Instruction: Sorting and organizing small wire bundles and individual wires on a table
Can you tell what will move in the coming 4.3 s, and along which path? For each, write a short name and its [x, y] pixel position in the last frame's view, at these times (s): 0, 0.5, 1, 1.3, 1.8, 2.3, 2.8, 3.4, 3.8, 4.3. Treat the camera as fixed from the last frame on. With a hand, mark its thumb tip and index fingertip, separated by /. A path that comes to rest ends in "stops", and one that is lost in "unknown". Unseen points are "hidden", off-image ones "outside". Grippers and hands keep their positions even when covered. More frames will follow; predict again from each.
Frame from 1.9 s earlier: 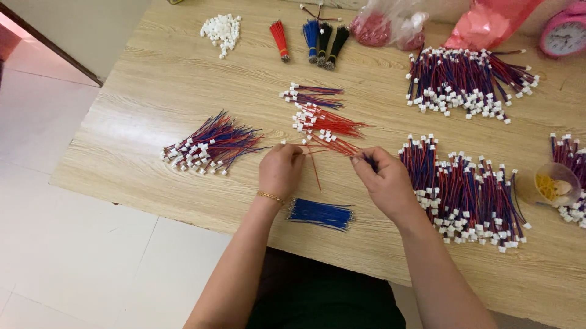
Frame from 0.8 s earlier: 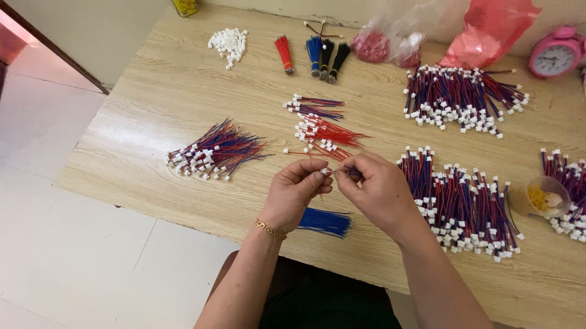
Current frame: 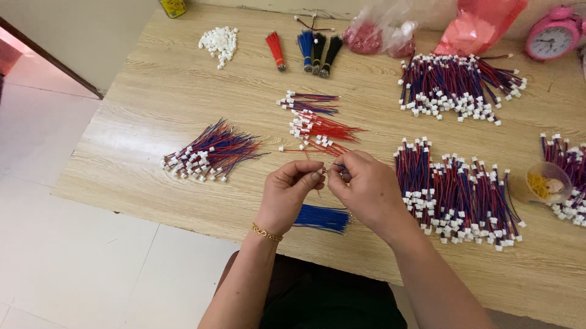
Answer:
small bunch of blue wires: [344, 172] [344, 171] [342, 172] [366, 156] [359, 163] [353, 166] [351, 167] [350, 172] [348, 174] [346, 165]
red wire with white connector: [324, 171] [324, 173] [323, 173] [249, 145] hidden hidden hidden hidden hidden hidden
red wire with white connector: [303, 151] [303, 151] [303, 151] [303, 151] [304, 150] [309, 154] [311, 159] [325, 169] [328, 169] [313, 157]
left hand: [317, 174]/[320, 165] [319, 176]/[321, 167] [317, 175]/[320, 167] [234, 152]/[233, 144] [298, 150]/[302, 145] [306, 158]/[305, 156] [306, 158]/[308, 151] [317, 164]/[323, 160] [322, 166]/[326, 162] [298, 159]/[301, 155]
right hand: [330, 172]/[334, 172] [331, 176]/[335, 174] [326, 173]/[330, 174] [356, 153]/[354, 160] [349, 162]/[347, 162] [339, 169]/[337, 162] [332, 163]/[332, 160] [333, 168]/[334, 169] [331, 170]/[334, 173] [328, 160]/[324, 164]

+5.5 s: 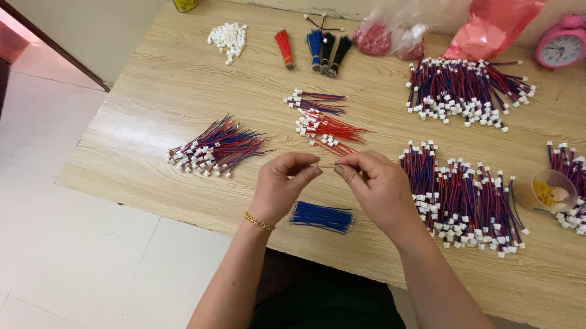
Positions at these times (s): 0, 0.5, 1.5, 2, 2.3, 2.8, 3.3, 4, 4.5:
small bunch of blue wires: [361, 173] [357, 176] [349, 177] hidden hidden hidden hidden hidden hidden
thicker bunch of blue wires: hidden hidden hidden hidden hidden [317, 204] [329, 179] [407, 155] [381, 150]
red wire with white connector: [327, 166] [335, 173] [334, 176] [325, 169] [251, 129] hidden hidden hidden hidden
left hand: [320, 170]/[318, 159] [324, 171]/[328, 161] [328, 176]/[331, 165] [319, 172]/[322, 163] [240, 136]/[239, 130] [252, 156]/[253, 145] [311, 181]/[311, 167] [318, 175]/[322, 164] [313, 148]/[312, 145]
right hand: [338, 168]/[337, 164] [340, 173]/[340, 174] [337, 173]/[338, 176] [326, 171]/[328, 175] [318, 193]/[321, 179] [313, 206]/[319, 204] [326, 181]/[327, 177] [402, 141]/[398, 143] [371, 147]/[367, 146]

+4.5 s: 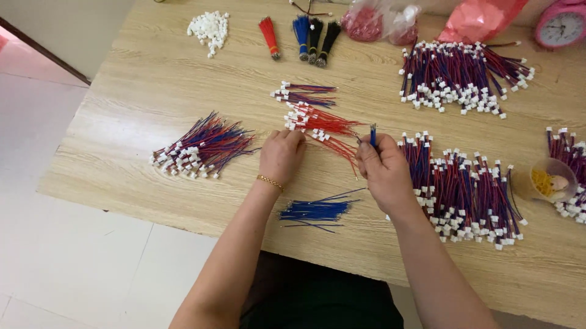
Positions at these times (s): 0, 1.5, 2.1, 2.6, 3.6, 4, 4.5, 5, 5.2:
thicker bunch of blue wires: [374, 146] [339, 179] [339, 160] [339, 166] [375, 143] [361, 150] [359, 154] [353, 152] [345, 154]
red wire with white connector: [320, 147] [310, 179] [315, 162] [314, 167] [246, 149] hidden hidden hidden hidden
red wire with white connector: hidden hidden hidden hidden hidden hidden hidden [306, 125] [312, 142]
left hand: [304, 143]/[303, 141] [290, 179]/[294, 172] [308, 166]/[307, 156] [305, 166]/[308, 157] [225, 151]/[224, 145] [276, 149]/[277, 143] [292, 124]/[289, 112] [290, 121]/[289, 116] [300, 148]/[301, 140]
right hand: [363, 144]/[359, 142] [330, 187]/[335, 182] [323, 164]/[321, 158] [324, 169]/[327, 169] [362, 142]/[364, 143] [352, 149]/[351, 150] [352, 154]/[349, 155] [344, 151]/[343, 151] [335, 156]/[332, 156]

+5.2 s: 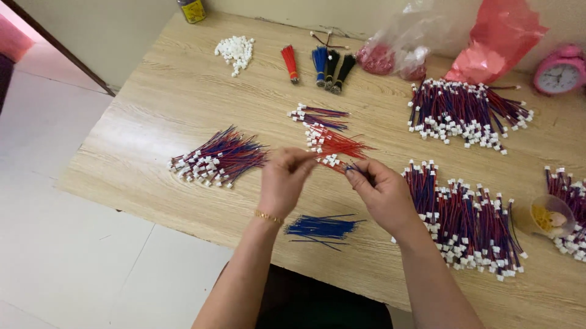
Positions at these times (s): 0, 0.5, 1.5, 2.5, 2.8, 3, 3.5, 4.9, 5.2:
thicker bunch of blue wires: [359, 173] [362, 183] [360, 183] [360, 185] [353, 186] [347, 186] [381, 164] [360, 181] [365, 182]
red wire with white connector: [328, 159] [362, 172] [341, 178] [337, 181] [336, 181] [333, 180] [224, 153] hidden hidden
red wire with white connector: hidden hidden hidden hidden hidden hidden hidden [343, 177] [360, 170]
left hand: [315, 164]/[317, 156] [336, 180]/[337, 175] [332, 179]/[335, 172] [327, 180]/[335, 173] [330, 182]/[336, 174] [326, 183]/[330, 176] [217, 151]/[213, 144] [334, 178]/[337, 176] [331, 176]/[338, 170]
right hand: [350, 173]/[346, 173] [344, 182]/[341, 179] [338, 180]/[338, 182] [343, 185]/[347, 187] [337, 184]/[343, 184] [331, 185]/[335, 183] [376, 161]/[371, 164] [347, 180]/[342, 179] [346, 177]/[347, 174]

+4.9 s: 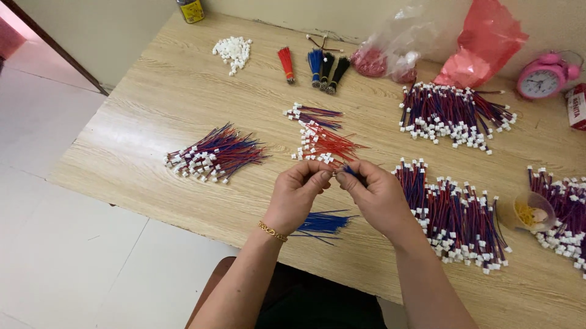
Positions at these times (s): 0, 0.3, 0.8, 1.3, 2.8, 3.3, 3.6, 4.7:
thicker bunch of blue wires: [353, 174] [358, 174] [352, 175] [351, 177] [365, 176] [363, 174] stops
red wire with white connector: [337, 171] [353, 164] [332, 173] [331, 177] hidden hidden hidden hidden
red wire with white connector: hidden hidden hidden hidden [322, 158] [337, 165] [340, 170] [335, 171]
left hand: [328, 172]/[331, 170] [325, 170]/[332, 165] [326, 174]/[327, 161] [328, 178]/[328, 164] [316, 152]/[314, 147] [329, 166]/[332, 160] [334, 172]/[338, 168] [323, 169]/[331, 163]
right hand: [341, 173]/[336, 172] [340, 170]/[341, 167] [340, 173]/[342, 171] [339, 177]/[340, 175] [351, 174]/[348, 171] [347, 170]/[345, 167] [345, 174]/[342, 172] [342, 175]/[341, 170]

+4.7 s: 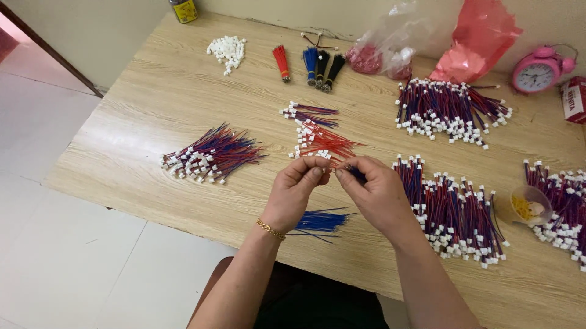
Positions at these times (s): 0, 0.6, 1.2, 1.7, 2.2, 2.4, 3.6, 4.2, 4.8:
thicker bunch of blue wires: [356, 173] [354, 176] [344, 176] [373, 165] [368, 171] [362, 172] [356, 182] [350, 180] [358, 168]
red wire with white connector: [332, 170] [331, 173] [330, 174] [219, 148] hidden hidden hidden hidden hidden
red wire with white connector: hidden hidden hidden hidden [313, 156] [307, 155] [333, 179] [330, 178] [289, 157]
left hand: [320, 168]/[328, 162] [324, 173]/[328, 167] [322, 176]/[327, 169] [208, 147]/[208, 141] [293, 157]/[291, 154] [289, 156]/[287, 150] [325, 179]/[330, 172] [323, 179]/[327, 172] [275, 161]/[281, 154]
right hand: [339, 173]/[337, 168] [338, 174]/[339, 175] [332, 176]/[333, 178] [368, 160]/[363, 165] [352, 168]/[354, 168] [348, 170]/[347, 168] [339, 182]/[342, 181] [336, 180]/[335, 177] [350, 164]/[342, 168]

